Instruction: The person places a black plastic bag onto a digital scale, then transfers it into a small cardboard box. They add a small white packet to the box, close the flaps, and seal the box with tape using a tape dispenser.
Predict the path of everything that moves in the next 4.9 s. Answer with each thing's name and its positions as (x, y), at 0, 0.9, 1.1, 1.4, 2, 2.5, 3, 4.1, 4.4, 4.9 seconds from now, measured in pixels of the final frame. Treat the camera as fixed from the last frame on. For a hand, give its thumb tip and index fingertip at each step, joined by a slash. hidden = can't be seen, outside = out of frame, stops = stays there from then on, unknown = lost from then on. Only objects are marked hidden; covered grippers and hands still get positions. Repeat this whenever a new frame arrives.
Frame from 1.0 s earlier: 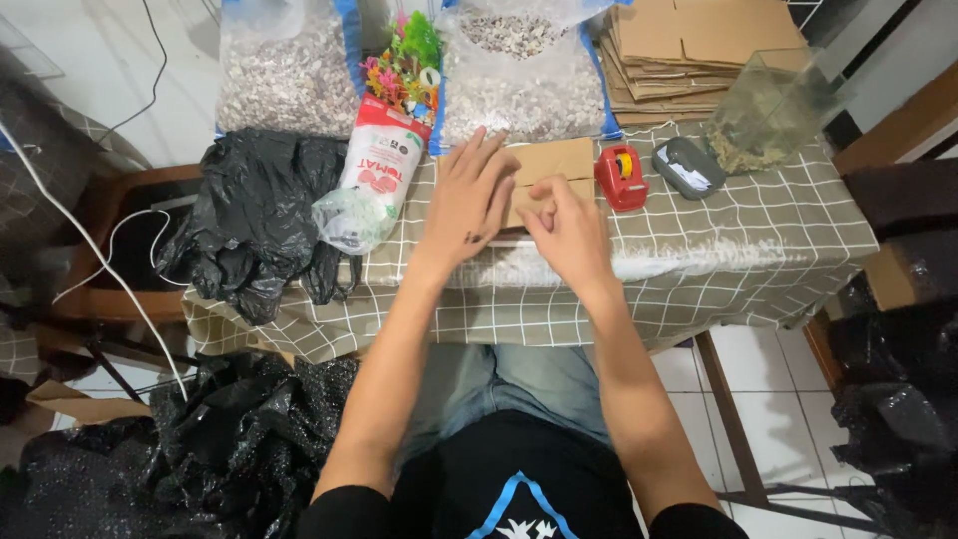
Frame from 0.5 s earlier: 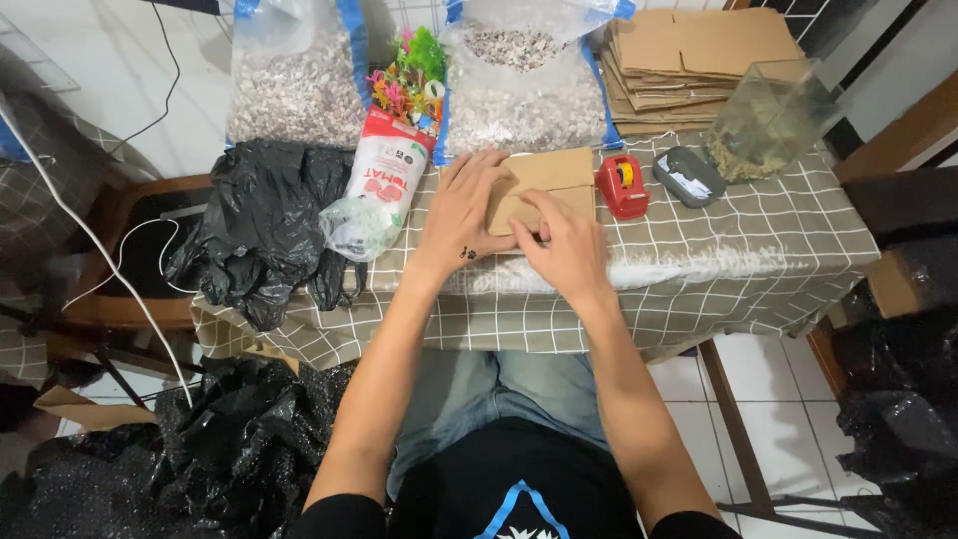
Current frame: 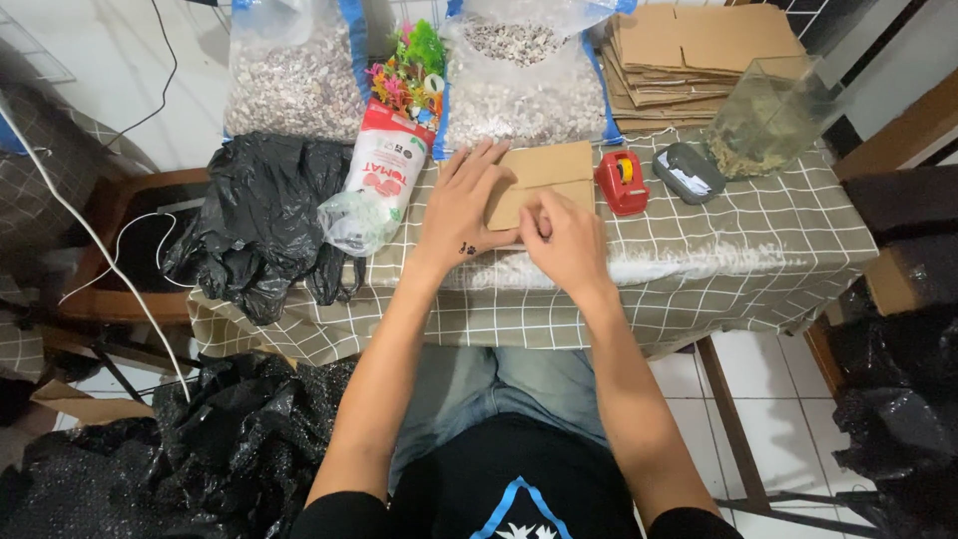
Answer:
black bubble wrap sheet: hidden hidden hidden hidden (152, 428) (165, 422) (165, 421) (206, 413) (179, 411) (105, 347)
left hand: (516, 231)/(511, 178) (432, 222)/(441, 194) (382, 237)/(393, 217) (239, 309)/(248, 293) (92, 431)/(82, 419) (175, 439)/(164, 427) (222, 482)/(153, 463) (299, 430)/(282, 432) (193, 438)/(158, 443) (57, 469)/(75, 447)
right hand: (521, 213)/(527, 208) (480, 225)/(480, 230) (423, 242)/(425, 246) (294, 313)/(298, 315) (158, 410)/(144, 402) (182, 427)/(150, 405) (171, 377)/(153, 369) (222, 390)/(203, 379) (194, 386)/(180, 374) (136, 259)/(128, 273)

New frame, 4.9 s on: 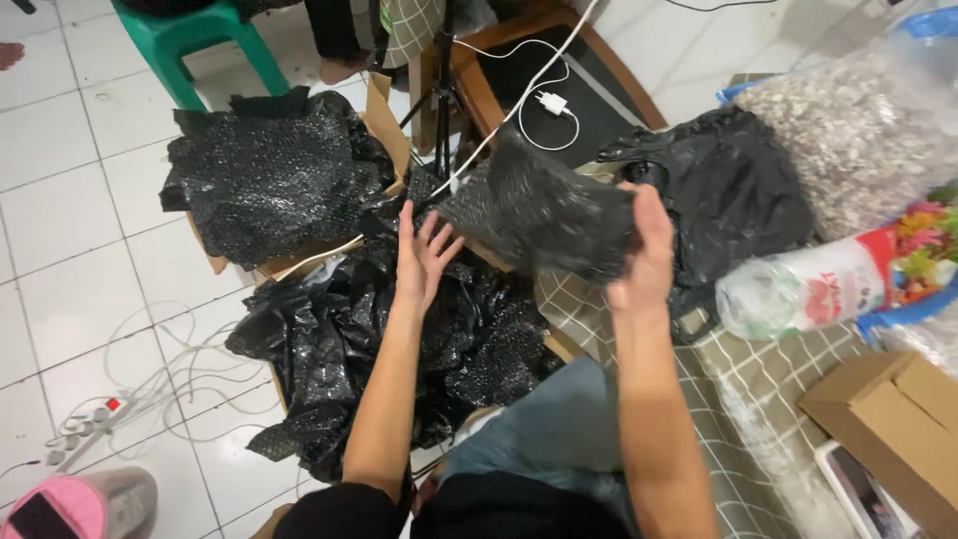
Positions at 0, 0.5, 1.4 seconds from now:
black bubble wrap sheet: (539, 213) (657, 354) (665, 395)
left hand: (403, 216)/(409, 200) (536, 241)/(527, 194) (634, 376)/(648, 342)
right hand: (647, 198)/(620, 193) (851, 308)/(865, 291) (772, 309)/(814, 259)

